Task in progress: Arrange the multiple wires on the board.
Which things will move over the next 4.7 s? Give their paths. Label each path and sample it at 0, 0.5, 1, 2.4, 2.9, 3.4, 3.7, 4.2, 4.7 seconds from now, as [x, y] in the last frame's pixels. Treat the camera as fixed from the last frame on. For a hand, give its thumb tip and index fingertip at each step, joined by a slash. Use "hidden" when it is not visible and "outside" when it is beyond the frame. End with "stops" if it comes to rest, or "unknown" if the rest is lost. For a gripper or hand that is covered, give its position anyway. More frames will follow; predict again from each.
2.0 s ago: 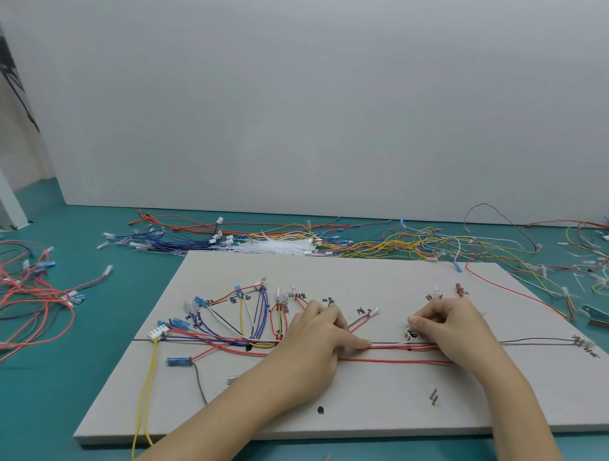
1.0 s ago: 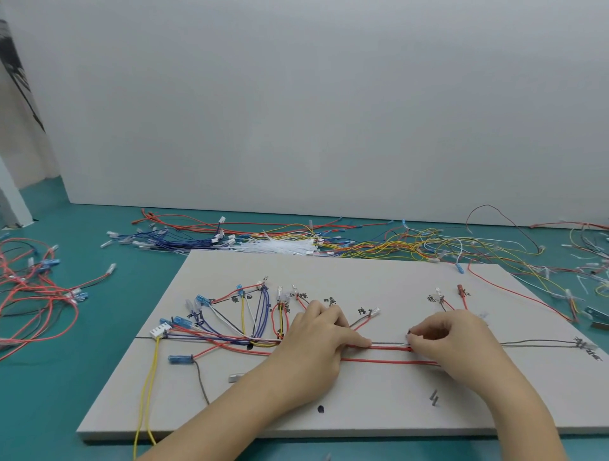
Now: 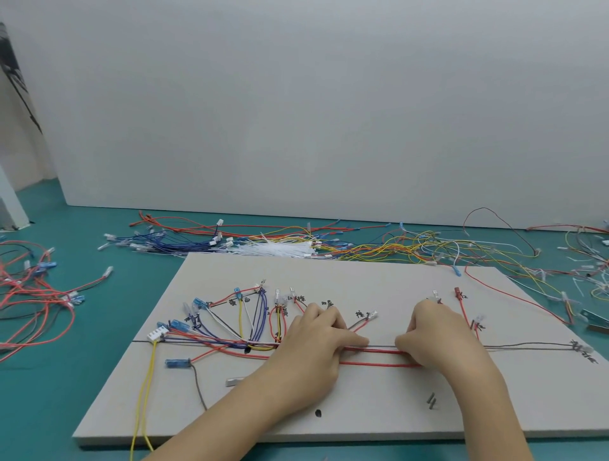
yellow wire with white connectors: [145, 394] [145, 394] [145, 394] [241, 299] [279, 285] [282, 298] [282, 304] [291, 283] [322, 284]
left hand: [343, 335]/[372, 328] [336, 322]/[344, 290] [234, 299]/[243, 298] [229, 305]/[223, 307] [250, 268]/[254, 284] [240, 267]/[262, 281] [246, 280]/[260, 274] [249, 281]/[264, 275] [263, 304]/[267, 307]
right hand: [411, 337]/[415, 335] [399, 336]/[410, 344] [402, 298]/[395, 292] [399, 307]/[390, 305] [364, 300]/[357, 296] [316, 390]/[281, 345] [331, 317]/[334, 362] [319, 295]/[312, 307] [376, 282]/[360, 287]

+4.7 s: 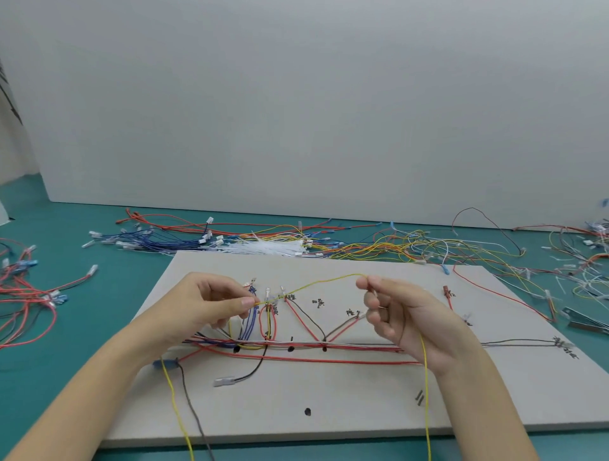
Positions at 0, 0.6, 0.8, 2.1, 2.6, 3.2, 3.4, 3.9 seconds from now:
yellow wire with white connectors: [314, 282] [318, 346] stops
left hand: [254, 303]/[258, 305] [273, 330]/[275, 326] [275, 339]/[272, 341] [143, 339]/[149, 330] [183, 330]/[197, 323] [191, 356]/[208, 349] [181, 320]/[192, 322] [240, 340]/[242, 341]
right hand: [368, 281]/[352, 286] [368, 344]/[374, 361] [369, 347]/[373, 363] [368, 344]/[372, 356] [366, 343]/[372, 354] stops

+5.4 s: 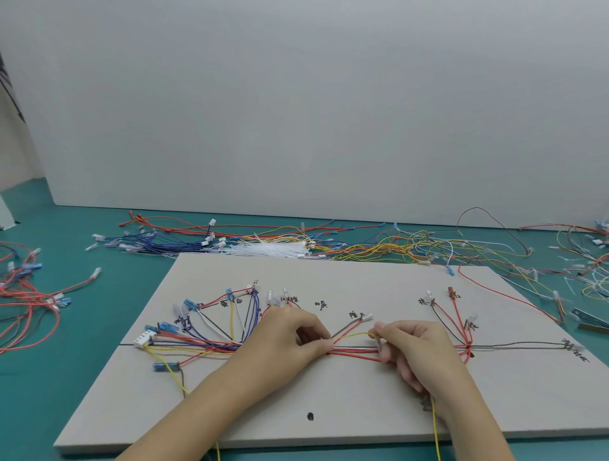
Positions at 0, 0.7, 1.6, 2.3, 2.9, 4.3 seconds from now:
yellow wire with white connectors: [347, 336] [349, 340] [339, 325] [331, 325] [335, 320] [344, 325]
left hand: [331, 341]/[332, 339] [330, 338]/[333, 338] [334, 336]/[338, 335] [335, 335]/[337, 319] stops
right hand: [375, 322]/[370, 339] [376, 318]/[395, 337] [330, 297]/[354, 295] [319, 290]/[331, 295] [321, 289]/[329, 296] [320, 286]/[325, 284]

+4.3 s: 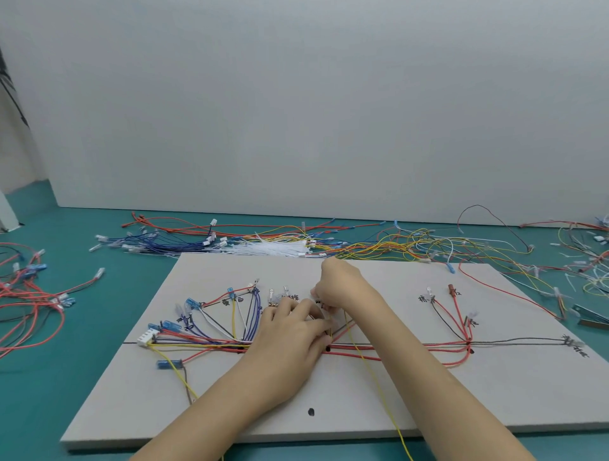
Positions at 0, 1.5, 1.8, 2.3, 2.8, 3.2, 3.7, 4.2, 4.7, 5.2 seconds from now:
yellow wire with white connectors: [345, 323] [319, 344] [319, 344] [319, 342] [324, 341] [323, 329] [325, 338] stops
left hand: [332, 328]/[337, 318] [293, 302]/[295, 311] [301, 310]/[306, 319] [310, 317]/[323, 319] [311, 318]/[328, 314] [311, 318]/[321, 305] [300, 309]/[306, 289] [303, 311]/[304, 289] stops
right hand: [321, 284]/[326, 283] [304, 298]/[313, 301] [308, 304]/[316, 307] [313, 310]/[316, 317] [316, 316]/[317, 324] [326, 320]/[320, 330] [328, 325]/[319, 334] stops

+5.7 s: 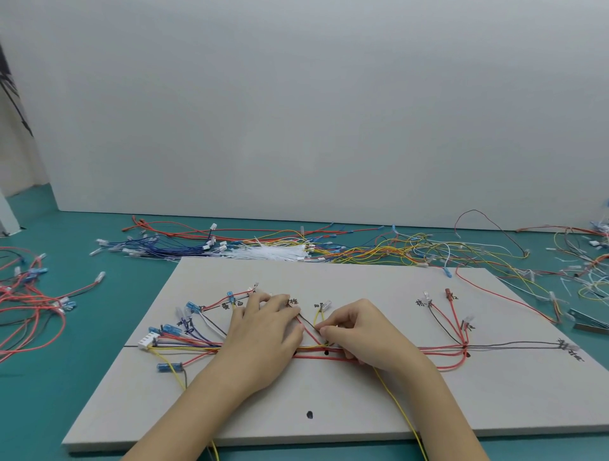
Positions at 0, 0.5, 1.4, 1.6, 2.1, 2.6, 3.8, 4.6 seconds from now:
yellow wire with white connectors: [324, 341] [325, 342] [330, 341] [330, 341] [331, 337] [339, 348] stops
left hand: [300, 318]/[304, 303] [310, 326]/[320, 314] [323, 337]/[331, 334] [324, 342]/[333, 335] [322, 342]/[331, 339] [327, 344]/[332, 341] [335, 340]/[326, 349] [333, 339]/[331, 344]
right hand: [325, 330]/[316, 337] [324, 322]/[327, 340] [338, 314]/[341, 334] [336, 309]/[341, 329] [350, 299]/[345, 293] [386, 343]/[387, 340] [402, 334]/[391, 336] [395, 332]/[394, 339]

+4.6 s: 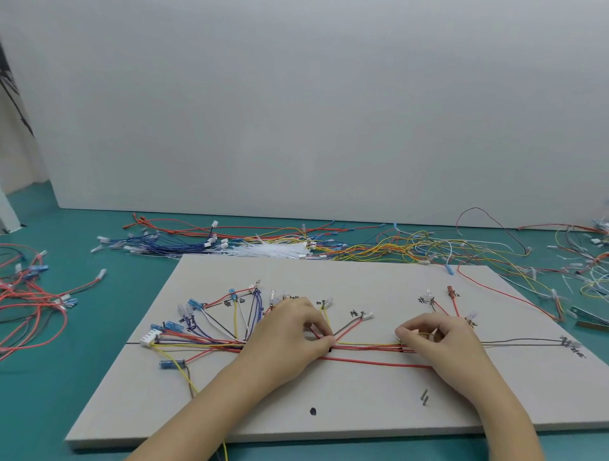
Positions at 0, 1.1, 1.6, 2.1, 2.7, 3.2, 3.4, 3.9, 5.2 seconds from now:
yellow wire with white connectors: [343, 344] [341, 346] [315, 335] [311, 326] [312, 325] [312, 326] [312, 326] [313, 326] [294, 311]
white wiring board: [342, 339] [338, 342] [309, 327] [307, 320] stops
left hand: [336, 335]/[334, 340] [332, 333]/[327, 340] [305, 321]/[301, 329] [299, 318]/[294, 323] [298, 318]/[295, 325] [298, 318]/[295, 324] [298, 319]/[295, 324] [297, 318]/[294, 325] [370, 316]/[365, 317]
right hand: [398, 329]/[397, 336] [392, 338]/[395, 340] [364, 326]/[367, 331] [361, 323]/[364, 325] [427, 326]/[427, 337] [436, 325]/[431, 315] [441, 328]/[427, 322] [445, 315]/[443, 322] [452, 326]/[432, 314]

